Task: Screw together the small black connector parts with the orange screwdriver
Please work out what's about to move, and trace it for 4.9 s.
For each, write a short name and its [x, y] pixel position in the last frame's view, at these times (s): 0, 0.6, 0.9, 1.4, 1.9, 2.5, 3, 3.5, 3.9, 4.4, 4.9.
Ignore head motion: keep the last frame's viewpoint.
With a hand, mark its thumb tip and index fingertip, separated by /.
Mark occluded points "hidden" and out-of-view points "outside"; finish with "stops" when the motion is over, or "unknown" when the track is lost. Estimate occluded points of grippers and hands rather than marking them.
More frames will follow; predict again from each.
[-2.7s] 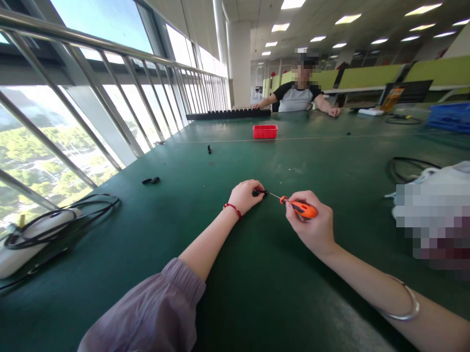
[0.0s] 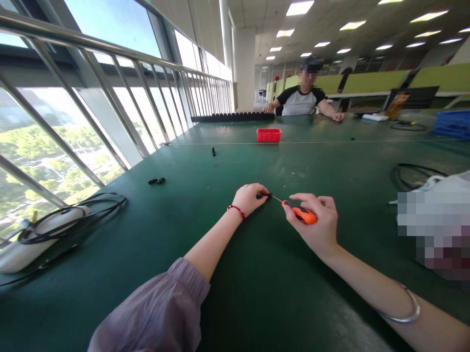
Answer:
orange screwdriver: [297, 212] [298, 207] [297, 200] [298, 212] [294, 205] [298, 210] [298, 212] [297, 209] [292, 201] [299, 213] [299, 206]
right hand: [287, 208]/[293, 195] [288, 208]/[302, 188] [290, 208]/[301, 188] [288, 207]/[294, 195] [289, 207]/[297, 191] [288, 207]/[294, 196] [289, 208]/[298, 191] [289, 207]/[293, 198] [289, 208]/[296, 190] [288, 207]/[293, 196] [290, 207]/[299, 190]

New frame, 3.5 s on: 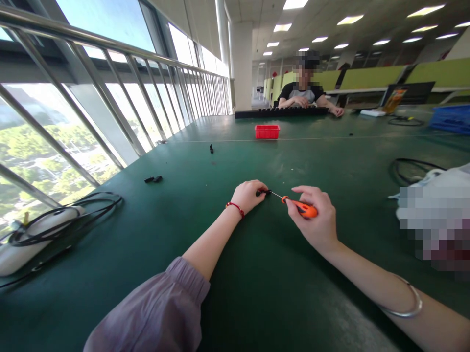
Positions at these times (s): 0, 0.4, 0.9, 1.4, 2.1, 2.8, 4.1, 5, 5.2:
orange screwdriver: [297, 206] [292, 198] [300, 210] [299, 203] [300, 210] [297, 208] [280, 248] [300, 212] [299, 212]
right hand: [289, 205]/[293, 195] [289, 206]/[296, 188] [288, 204]/[293, 193] [290, 204]/[299, 187] [292, 204]/[304, 183] [289, 204]/[299, 188] [271, 244]/[242, 248] [290, 208]/[288, 211] [290, 208]/[288, 211]

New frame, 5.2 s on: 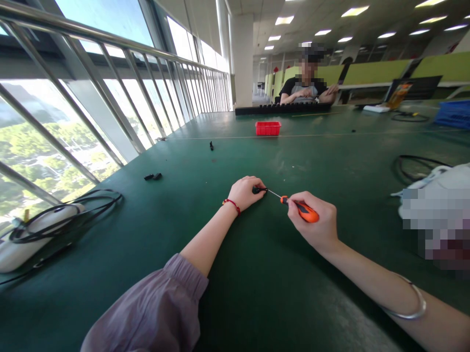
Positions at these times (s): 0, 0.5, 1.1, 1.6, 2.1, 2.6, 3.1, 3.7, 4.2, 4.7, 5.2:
right hand: [290, 205]/[288, 207] [291, 203]/[290, 206] [291, 204]/[291, 208] [291, 204]/[290, 208] [292, 204]/[291, 208] [293, 204]/[292, 208] [292, 204]/[291, 208] [290, 206]/[288, 208] [290, 205]/[288, 207] [289, 202]/[289, 204] [287, 203]/[292, 194]

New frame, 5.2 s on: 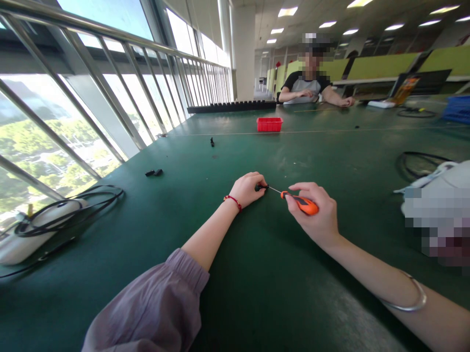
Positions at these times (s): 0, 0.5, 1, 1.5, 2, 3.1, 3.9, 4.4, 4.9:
orange screwdriver: [299, 201] [297, 196] [299, 201] [296, 193] [301, 203] [294, 193] [300, 203] [296, 199] [299, 204]
right hand: [288, 199]/[293, 190] [288, 201]/[297, 182] [286, 198]/[296, 182] [289, 200]/[298, 180] [288, 199]/[295, 186] [289, 199]/[298, 180] [287, 199]/[293, 188] stops

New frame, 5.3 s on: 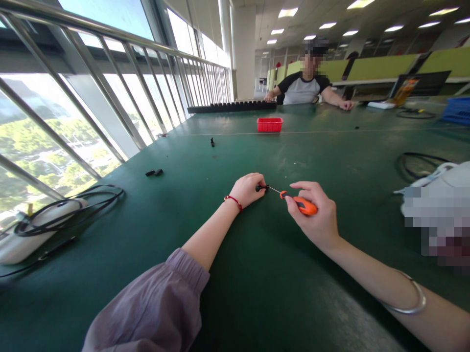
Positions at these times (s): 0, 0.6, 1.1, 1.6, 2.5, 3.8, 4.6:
orange screwdriver: [297, 202] [296, 207] [296, 204] [301, 207] [288, 206] stops
right hand: [287, 201]/[292, 188] [284, 205]/[290, 189] [287, 203]/[289, 189] [290, 204]/[289, 204] [280, 208]/[280, 206] stops

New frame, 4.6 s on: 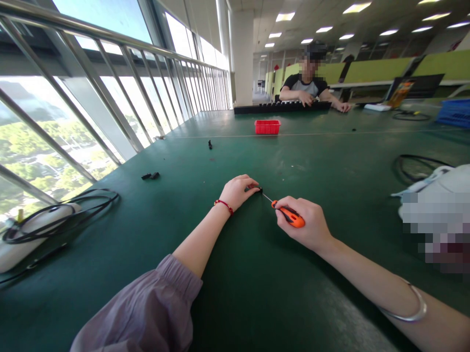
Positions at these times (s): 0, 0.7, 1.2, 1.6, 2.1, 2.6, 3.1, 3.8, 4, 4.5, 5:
orange screwdriver: [286, 212] [296, 211] [296, 211] [298, 205] [296, 209] [295, 202] [296, 208] [294, 207] [295, 207] [288, 199] [280, 207]
small black connector: [256, 189] [257, 191] [257, 191] [257, 192] [257, 191] [257, 191] [257, 190] [255, 189] [255, 188] [259, 193] [268, 209]
left hand: [259, 189]/[259, 188] [259, 192]/[260, 193] [260, 193]/[261, 192] [260, 193]/[260, 193] [260, 193]/[261, 192] [259, 192]/[260, 192] [259, 192]/[261, 192] [257, 189]/[259, 189] [257, 188]/[258, 189] [260, 199]/[262, 194] [268, 215]/[270, 207]
right hand: [278, 213]/[276, 212] [286, 208]/[285, 210] [286, 209]/[285, 210] [285, 204]/[291, 192] [285, 206]/[295, 185] [286, 205]/[295, 187] [284, 205]/[290, 190] [286, 205]/[283, 206] [285, 205]/[283, 206] [276, 205]/[275, 197] [272, 213]/[269, 208]

